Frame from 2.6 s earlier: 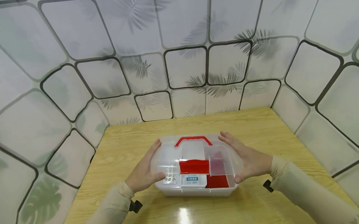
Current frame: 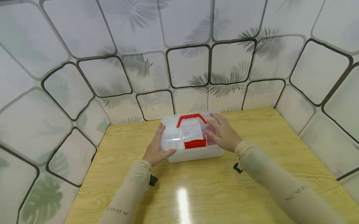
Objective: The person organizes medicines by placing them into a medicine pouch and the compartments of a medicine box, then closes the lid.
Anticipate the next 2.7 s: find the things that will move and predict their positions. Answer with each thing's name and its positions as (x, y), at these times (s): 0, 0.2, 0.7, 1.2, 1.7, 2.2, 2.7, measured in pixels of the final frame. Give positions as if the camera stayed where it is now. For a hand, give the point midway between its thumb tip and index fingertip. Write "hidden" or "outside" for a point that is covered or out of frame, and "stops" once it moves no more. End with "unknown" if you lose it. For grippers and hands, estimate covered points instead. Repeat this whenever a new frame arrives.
translucent medicine box with red handle and latch: (193, 138) (193, 137) (194, 136) (194, 136) (194, 136) (194, 134) (194, 128)
left hand: (171, 136) (171, 137) (171, 137) (170, 137) (171, 137) (171, 134) (172, 127)
right hand: (204, 128) (196, 139) (197, 153) (195, 151) (196, 143) (197, 140) (196, 132)

